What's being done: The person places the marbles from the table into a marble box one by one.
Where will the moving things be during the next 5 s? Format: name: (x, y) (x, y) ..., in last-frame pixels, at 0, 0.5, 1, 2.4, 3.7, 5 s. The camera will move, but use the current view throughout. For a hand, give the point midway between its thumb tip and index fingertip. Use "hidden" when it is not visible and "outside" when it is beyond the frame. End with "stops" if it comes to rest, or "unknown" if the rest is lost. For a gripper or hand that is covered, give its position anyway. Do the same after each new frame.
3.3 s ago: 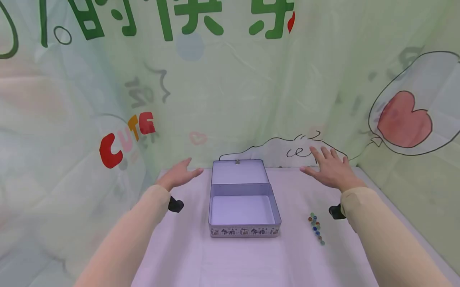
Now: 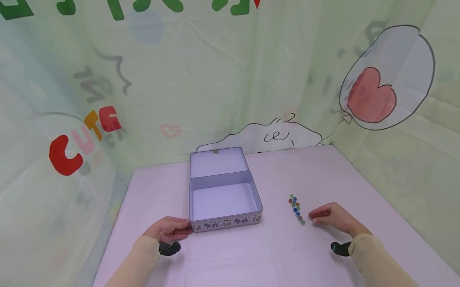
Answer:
gray-green glass marble: (303, 223) (303, 223) (303, 223) (311, 209) (248, 205) (248, 205)
right hand: (320, 219) (314, 219) (313, 221) (319, 207) (268, 182) (308, 203)

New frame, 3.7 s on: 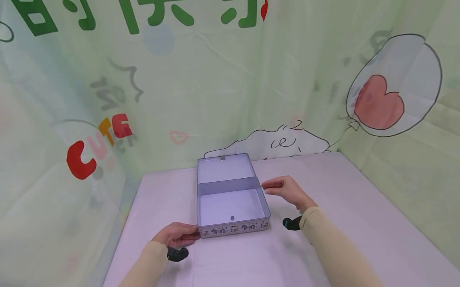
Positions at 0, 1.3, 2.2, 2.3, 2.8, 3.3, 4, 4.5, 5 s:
orange glass marble: hidden (306, 210) (303, 194) (295, 191) (259, 187) (253, 197) stops
right hand: (275, 187) (315, 209) (313, 191) (304, 188) (270, 183) (268, 183) (312, 191) (310, 198) (308, 201)

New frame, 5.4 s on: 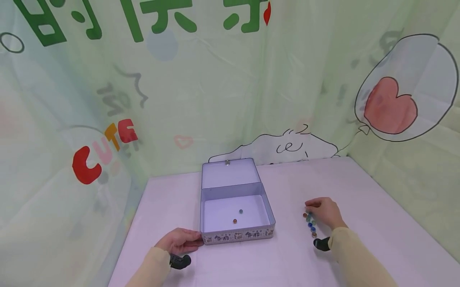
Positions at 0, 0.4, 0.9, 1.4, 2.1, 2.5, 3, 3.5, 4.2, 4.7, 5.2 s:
green glass marble: (308, 210) (309, 200) (273, 199) (234, 223) stops
blue glass marble: (309, 213) (309, 213) (309, 213) (309, 213) (309, 213) (309, 213) (309, 213) (309, 212) (308, 200) (260, 196) (243, 203)
right hand: (317, 207) (319, 197) (287, 191) (264, 191) (304, 195) (326, 207) (322, 211) (319, 211) (318, 201) (276, 191) (265, 195)

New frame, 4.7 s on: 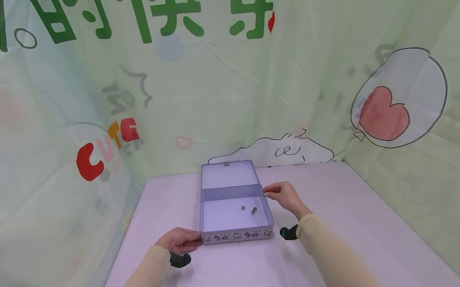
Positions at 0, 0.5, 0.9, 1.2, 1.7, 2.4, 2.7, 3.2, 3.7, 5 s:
blue glass marble: (264, 194) (251, 198) (253, 213) stops
yellow-green glass marble: (311, 224) (311, 224) (311, 224) (311, 224) (311, 224) (311, 224) (311, 223) (315, 216) (278, 198) (237, 219)
right hand: (275, 192) (264, 196) (269, 196) (290, 199) (325, 212) (322, 223) (321, 224) (324, 215) (289, 197) (304, 200)

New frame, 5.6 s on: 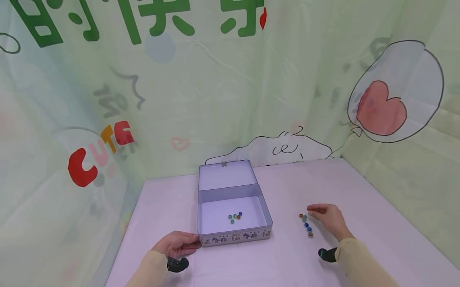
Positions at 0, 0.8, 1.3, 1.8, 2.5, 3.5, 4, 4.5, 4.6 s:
teal glass marble: (305, 217) (305, 216) (310, 213) (303, 202) (258, 194) (242, 214) stops
right hand: (319, 211) (316, 217) (320, 213) (313, 202) (269, 192) (265, 193) (304, 195) (312, 207) (312, 209)

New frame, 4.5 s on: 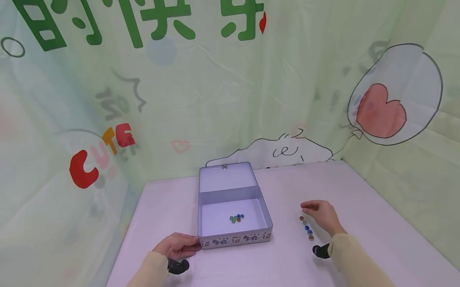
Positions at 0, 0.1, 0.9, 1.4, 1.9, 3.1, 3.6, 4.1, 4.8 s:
red glass marble: (301, 218) (301, 218) (302, 217) (302, 211) (279, 199) (224, 204) (226, 225) stops
right hand: (312, 209) (312, 212) (310, 217) (311, 209) (289, 198) (234, 201) (237, 200) (277, 195) (319, 211)

